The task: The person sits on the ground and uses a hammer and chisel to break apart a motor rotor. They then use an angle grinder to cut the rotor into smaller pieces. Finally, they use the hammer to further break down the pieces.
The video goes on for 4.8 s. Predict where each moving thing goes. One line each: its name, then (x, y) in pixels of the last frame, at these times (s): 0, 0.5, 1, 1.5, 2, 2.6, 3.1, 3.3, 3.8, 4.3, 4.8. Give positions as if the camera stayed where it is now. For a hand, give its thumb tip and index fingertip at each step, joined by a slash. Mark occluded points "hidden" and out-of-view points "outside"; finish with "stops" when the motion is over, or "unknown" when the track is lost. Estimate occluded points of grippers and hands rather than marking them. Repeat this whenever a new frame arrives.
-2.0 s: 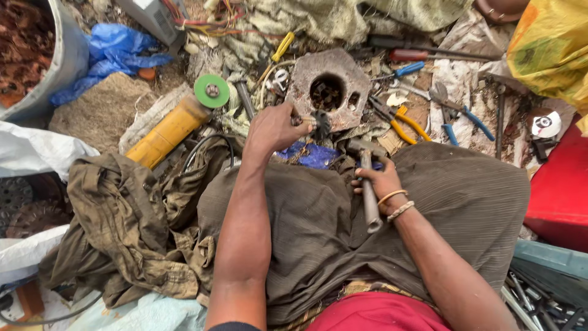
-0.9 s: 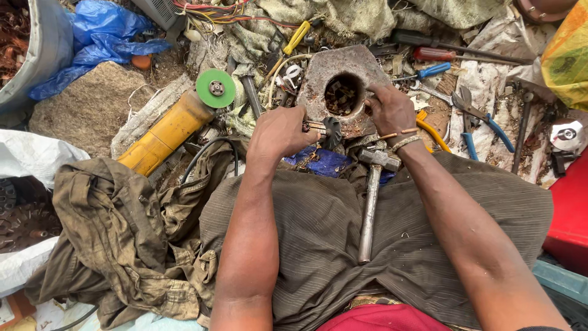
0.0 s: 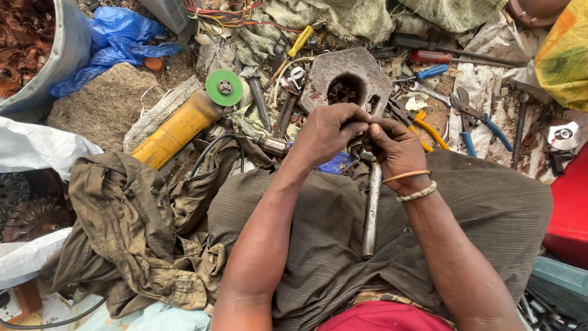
left hand: (370, 131)/(367, 118) (347, 109)/(344, 104) (304, 97)/(297, 87) (257, 60)/(259, 63) (259, 52)/(235, 34) (298, 56)/(293, 55) (263, 57)/(276, 73) (246, 54)/(254, 79) (250, 46)/(264, 77) (275, 52)/(288, 78) (308, 65)/(330, 84)
right hand: (379, 127)/(373, 120) (373, 110)/(370, 102) outside (444, 109)/(444, 106) (363, 96)/(355, 95) (365, 81)/(364, 80) (306, 103)/(288, 90) (345, 91)/(333, 84) (344, 89)/(342, 94) (357, 94)/(358, 93) (338, 93)/(320, 76)

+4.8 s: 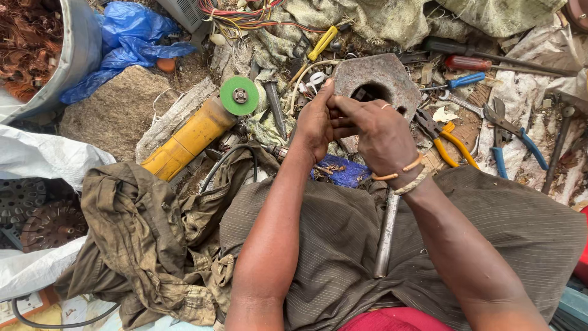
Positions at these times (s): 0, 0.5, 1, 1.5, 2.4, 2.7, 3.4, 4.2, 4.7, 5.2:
steel hammer with metal handle: (390, 211) (390, 211) (390, 211) (390, 211) (390, 211) (390, 211) (390, 211) (394, 201) (423, 199) (402, 162)
motor rotor: (282, 153) (282, 153) (282, 153) (282, 153) (282, 153) (282, 153) (372, 173) (353, 153) (357, 157) (362, 149)
left hand: (328, 82)/(350, 103) (285, 69)/(293, 96) (266, 66)/(280, 91) (275, 66)/(285, 92) outside (240, 138)/(245, 137) (387, 200)/(376, 156) (354, 171)/(328, 167) (356, 172)/(333, 171) (360, 168)/(348, 143)
right hand: (360, 120)/(341, 102) (379, 103)/(379, 100) (335, 112)/(341, 98) (339, 105)/(345, 107) (395, 182)/(398, 164) (400, 187)/(402, 172) (415, 197)/(396, 174) (382, 214)/(409, 180) (414, 222)/(436, 187) (401, 197)/(426, 161)

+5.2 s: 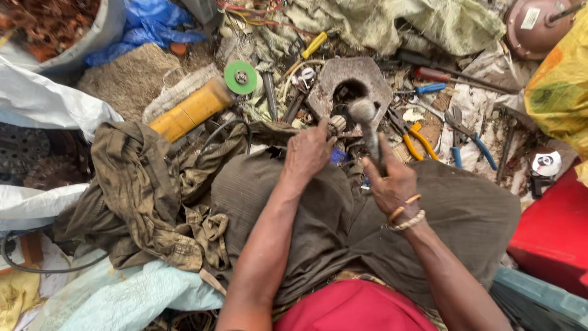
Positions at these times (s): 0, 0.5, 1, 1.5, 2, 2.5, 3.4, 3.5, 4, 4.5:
steel hammer with metal handle: (369, 136) (398, 131) (376, 158) (399, 152) (442, 144) (455, 103) (392, 135) (411, 131) (385, 135) (393, 134)
motor rotor: (337, 123) (348, 126) (347, 140) (330, 134) (367, 108) (373, 105) (366, 109) stops
left hand: (335, 138)/(326, 117) (337, 141)/(337, 119) (360, 145)/(334, 127) (335, 147)/(320, 132) (364, 121)/(357, 103) (358, 116)/(363, 105) (366, 117)/(347, 122) (365, 112)/(347, 109) (365, 110)/(350, 122) (359, 109)/(347, 111)
right hand: (367, 162)/(387, 132) (385, 147)/(393, 128) (371, 167)/(369, 157) (391, 166)/(405, 146) (427, 164)/(449, 141) (432, 137)/(445, 118) (383, 140)/(400, 121) (401, 137)/(415, 119) (379, 140)/(391, 123) (387, 133)/(404, 123)

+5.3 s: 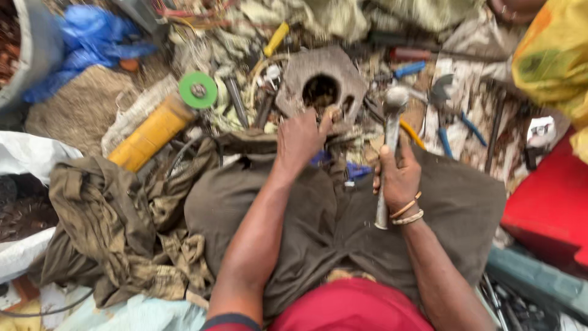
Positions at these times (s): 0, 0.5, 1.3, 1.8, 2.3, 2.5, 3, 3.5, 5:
steel hammer with metal handle: (391, 136) (370, 165) (332, 149) (359, 147) (381, 147) (368, 146) (363, 147) (362, 178) (350, 188)
motor rotor: (329, 115) (311, 122) (304, 118) (322, 135) (319, 130) (317, 132) (319, 130) (319, 130) (320, 98)
left hand: (330, 118)/(310, 128) (304, 129)/(294, 126) (302, 129)/(297, 144) (316, 137)/(305, 155) (312, 134)/(299, 149) (313, 136)/(300, 149) (311, 139)/(298, 144) (310, 141)/(299, 132) (316, 129)/(310, 109)
right hand: (382, 151)/(391, 133) (362, 177)/(365, 159) (333, 152)/(341, 131) (354, 156)/(357, 137) (364, 155)/(359, 157) (366, 160)/(368, 174) (360, 156)/(359, 172) (355, 179)/(358, 171) (333, 114)/(328, 93)

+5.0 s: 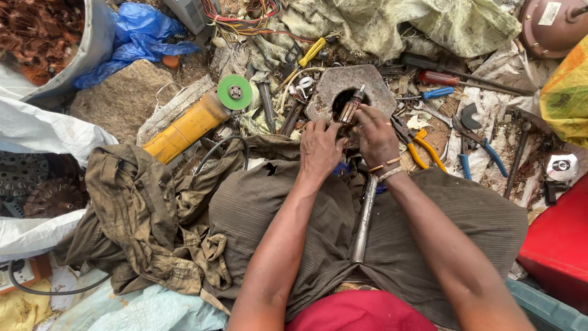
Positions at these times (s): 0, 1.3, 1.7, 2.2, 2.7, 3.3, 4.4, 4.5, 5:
yellow angle grinder with green disc: (193, 124) (193, 124) (202, 116) (236, 106) (411, 239) outside outside outside (440, 103)
crumpled olive-brown garment: (147, 216) (147, 216) (147, 216) (116, 210) (177, 259) (94, 208) stops
left hand: (341, 141)/(338, 121) (334, 193)/(346, 185) (200, 149)/(171, 123) (222, 142)/(187, 108) (346, 234)/(353, 238) (111, 249)/(64, 253) outside outside/(556, 296) (436, 191)/(423, 157)
right hand: (359, 128)/(357, 108) (368, 200)/(363, 200) (387, 219)/(380, 216) (372, 232)/(374, 215) (361, 241)/(355, 211) outside outside outside (421, 120)/(429, 88)

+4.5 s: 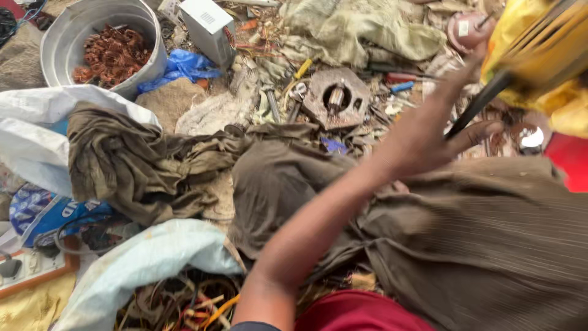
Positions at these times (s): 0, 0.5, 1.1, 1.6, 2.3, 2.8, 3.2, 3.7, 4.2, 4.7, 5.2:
yellow angle grinder with green disc: (551, 46) (377, 32) (372, 48) (366, 57) (360, 58) (362, 58) (365, 59) (365, 58) stops
left hand: (478, 131)/(460, 60) (405, 108)/(393, 96) (347, 117)/(342, 117) (338, 118)/(331, 113) stops
right hand: (541, 12)/(536, 3) (377, 54)/(379, 41) (387, 83)/(398, 49) (383, 88)/(386, 57) (382, 87)/(381, 56) (383, 87)/(383, 56) (386, 88)/(385, 58) (386, 87)/(386, 57) stops

